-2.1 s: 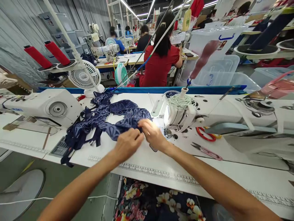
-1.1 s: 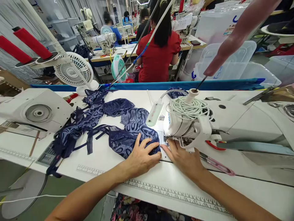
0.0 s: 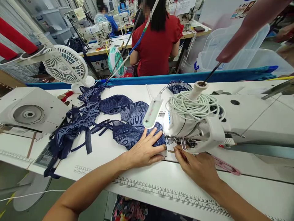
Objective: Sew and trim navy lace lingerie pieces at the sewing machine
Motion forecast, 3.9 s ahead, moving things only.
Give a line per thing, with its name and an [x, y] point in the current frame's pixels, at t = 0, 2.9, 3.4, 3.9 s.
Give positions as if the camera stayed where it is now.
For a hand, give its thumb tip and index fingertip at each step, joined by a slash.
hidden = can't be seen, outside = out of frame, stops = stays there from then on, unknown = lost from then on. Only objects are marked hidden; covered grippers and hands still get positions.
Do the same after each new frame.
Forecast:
left hand: [163, 157]/[164, 148] [154, 140]/[160, 143] stops

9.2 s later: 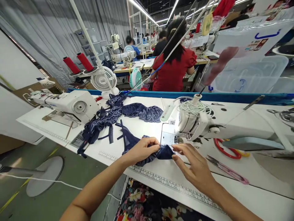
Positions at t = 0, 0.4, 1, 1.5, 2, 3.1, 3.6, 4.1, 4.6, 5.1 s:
navy lace bra: [145, 157] [144, 157] [160, 188] [161, 187] [159, 187] [175, 217] [168, 187] [163, 186] [167, 195] [168, 194]
left hand: [161, 145]/[158, 151] [171, 155]/[169, 158] [178, 175]/[176, 171] [178, 176]/[173, 174] [181, 176]/[177, 178] [174, 206]/[177, 210] [173, 170]/[170, 170] [175, 175]/[172, 174] [175, 180]/[172, 177] [174, 177]/[169, 176]
right hand: [175, 154]/[171, 149] [175, 162]/[179, 161] [189, 169]/[187, 176] [182, 175]/[178, 174] [183, 176]/[182, 176] [194, 214]/[187, 213] [202, 182]/[192, 174] [176, 171]/[179, 180] [178, 173]/[180, 181] [184, 178]/[190, 186]

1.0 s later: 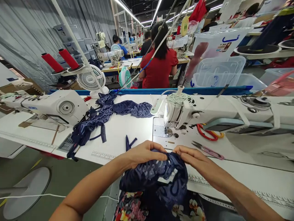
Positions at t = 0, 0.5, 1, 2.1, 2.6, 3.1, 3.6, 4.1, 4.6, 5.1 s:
navy lace bra: [155, 174] [156, 173] [154, 174] [169, 198] [162, 173] [158, 172] [161, 180] [162, 179] [163, 179] [165, 171]
left hand: [170, 159]/[168, 157] [170, 160]/[166, 160] [173, 160]/[169, 162] [168, 188]/[171, 192] [166, 156]/[163, 157] [167, 161]/[165, 160] [168, 165]/[165, 163] [166, 162]/[162, 163] [165, 158]/[166, 159] [160, 161]/[171, 180]
right hand: [178, 152]/[178, 160] [173, 159]/[170, 160] [174, 160]/[173, 161] [185, 192]/[179, 191] [190, 163]/[182, 158] [168, 157]/[171, 164] [170, 159]/[172, 165] [175, 162]/[180, 168] [174, 163]/[170, 162] [178, 177]/[167, 174]

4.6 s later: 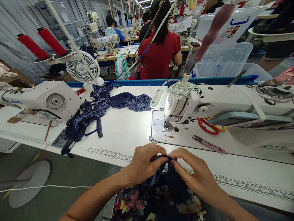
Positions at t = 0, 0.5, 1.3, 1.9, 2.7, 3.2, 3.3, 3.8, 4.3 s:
navy lace bra: [163, 177] [165, 168] [138, 130] [147, 135] [148, 135] [149, 137] stops
pink thread snips: [209, 144] [209, 144] [204, 142] [183, 162] [183, 162] [183, 162] [183, 161] [193, 157] [191, 159]
left hand: [166, 155]/[166, 156] [160, 159]/[171, 177] [156, 142]/[152, 150] [169, 148]/[165, 158] [169, 149]/[168, 162] [171, 150]/[168, 163] [171, 151]/[169, 163] [169, 153]/[168, 162] [168, 150]/[169, 157]
right hand: [174, 160]/[171, 159] [179, 174]/[167, 171] [206, 145]/[203, 140] [170, 157]/[171, 154] [179, 163]/[180, 160] [177, 162]/[180, 163] [178, 162]/[179, 162] [182, 153]/[180, 152] [178, 153]/[180, 162]

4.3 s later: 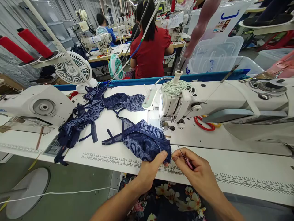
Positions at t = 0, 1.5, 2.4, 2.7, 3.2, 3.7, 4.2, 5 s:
navy lace bra: [145, 141] [141, 142] [140, 141] [140, 141] [139, 139] [133, 139] [130, 135] [130, 138]
pink thread snips: [187, 160] [173, 147] [169, 154] [169, 156] [169, 160] [160, 158] [159, 148] [155, 149]
left hand: [164, 152]/[166, 159] [162, 154]/[159, 165] [158, 154]/[154, 158] [158, 153]/[156, 154] [157, 156]/[157, 161] [145, 159]/[149, 159] [141, 147]/[141, 144] [144, 147]/[144, 152]
right hand: [174, 155]/[177, 164] [162, 145]/[173, 154] [160, 151]/[170, 160] [161, 153]/[172, 162] [167, 157]/[157, 147] [152, 157]/[150, 157] [149, 148]/[154, 150] [148, 147]/[154, 153]

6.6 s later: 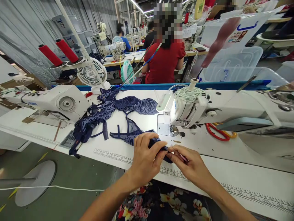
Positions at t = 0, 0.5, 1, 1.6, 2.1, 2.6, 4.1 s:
navy lace bra: [142, 135] [149, 141] stops
pink thread snips: [181, 156] [188, 147] [178, 153] [178, 154] [177, 152] [176, 152] [177, 162]
left hand: [164, 150]/[166, 145] [169, 141]/[167, 149] [168, 140]/[167, 149] [168, 141]/[168, 150] [168, 142]/[168, 150] [167, 143]/[168, 151] [164, 156]/[165, 161]
right hand: [170, 153]/[169, 156] [179, 145]/[179, 141] [175, 152]/[176, 148] [176, 152]/[177, 149] [175, 152]/[177, 150] [175, 152]/[176, 153] [175, 159]/[168, 153]

